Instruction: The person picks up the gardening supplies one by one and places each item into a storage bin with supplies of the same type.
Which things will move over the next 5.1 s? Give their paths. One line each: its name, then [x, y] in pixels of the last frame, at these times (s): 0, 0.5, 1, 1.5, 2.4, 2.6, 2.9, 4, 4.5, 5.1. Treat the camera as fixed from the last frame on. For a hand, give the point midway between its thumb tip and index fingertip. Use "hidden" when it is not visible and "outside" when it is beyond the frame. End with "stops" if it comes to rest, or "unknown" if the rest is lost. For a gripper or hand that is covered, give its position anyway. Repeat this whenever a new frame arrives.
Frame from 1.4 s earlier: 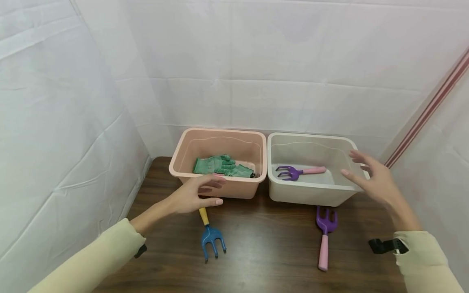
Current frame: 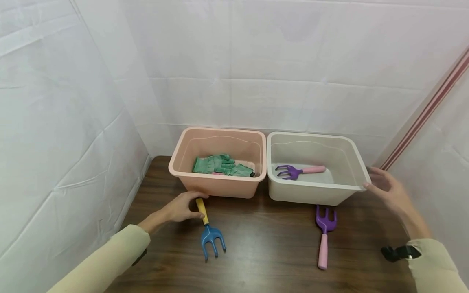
blue hand rake with yellow handle: [209, 230] [209, 229] [214, 228] [219, 227] [224, 227] [225, 226] [228, 224] [249, 211] [257, 203] [267, 185]
left hand: [203, 203] [200, 206] [199, 210] [205, 214] [210, 218] [211, 218] [215, 216] [231, 206] [236, 199] [245, 184]

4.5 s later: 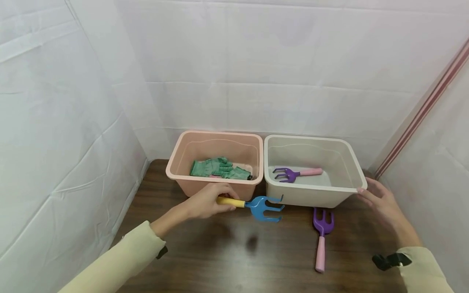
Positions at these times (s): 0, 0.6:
blue hand rake with yellow handle: [253, 205] [264, 187]
left hand: [233, 202] [242, 187]

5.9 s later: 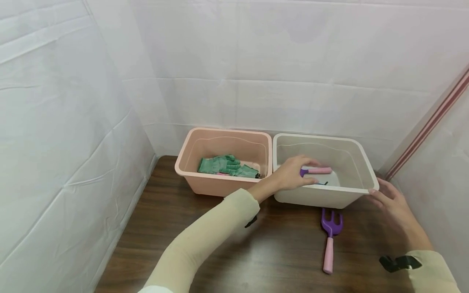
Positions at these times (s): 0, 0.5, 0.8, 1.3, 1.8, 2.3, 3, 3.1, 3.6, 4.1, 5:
purple hand rake with pink handle: [331, 238] [331, 238] [331, 238] [331, 238] [331, 238] [331, 238] [331, 238] [331, 238] [330, 237] [320, 234] [305, 228]
left hand: [311, 172] [317, 180] [317, 190] [321, 206] [324, 219] [326, 230] [329, 243] [329, 243] [325, 242] [310, 237] [291, 226]

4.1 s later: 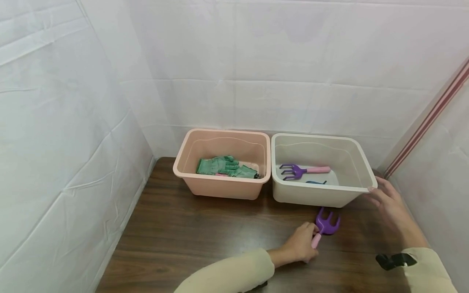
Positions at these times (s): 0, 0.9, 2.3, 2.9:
purple hand rake with pink handle: [320, 234] [304, 228] [304, 220] [306, 209]
left hand: [309, 237] [291, 226] [289, 218] [289, 207]

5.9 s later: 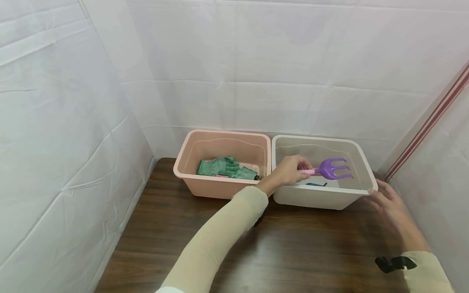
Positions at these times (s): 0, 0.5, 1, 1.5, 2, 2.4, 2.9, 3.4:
purple hand rake with pink handle: [318, 171] [318, 173] [319, 174] [315, 181] [311, 183] stops

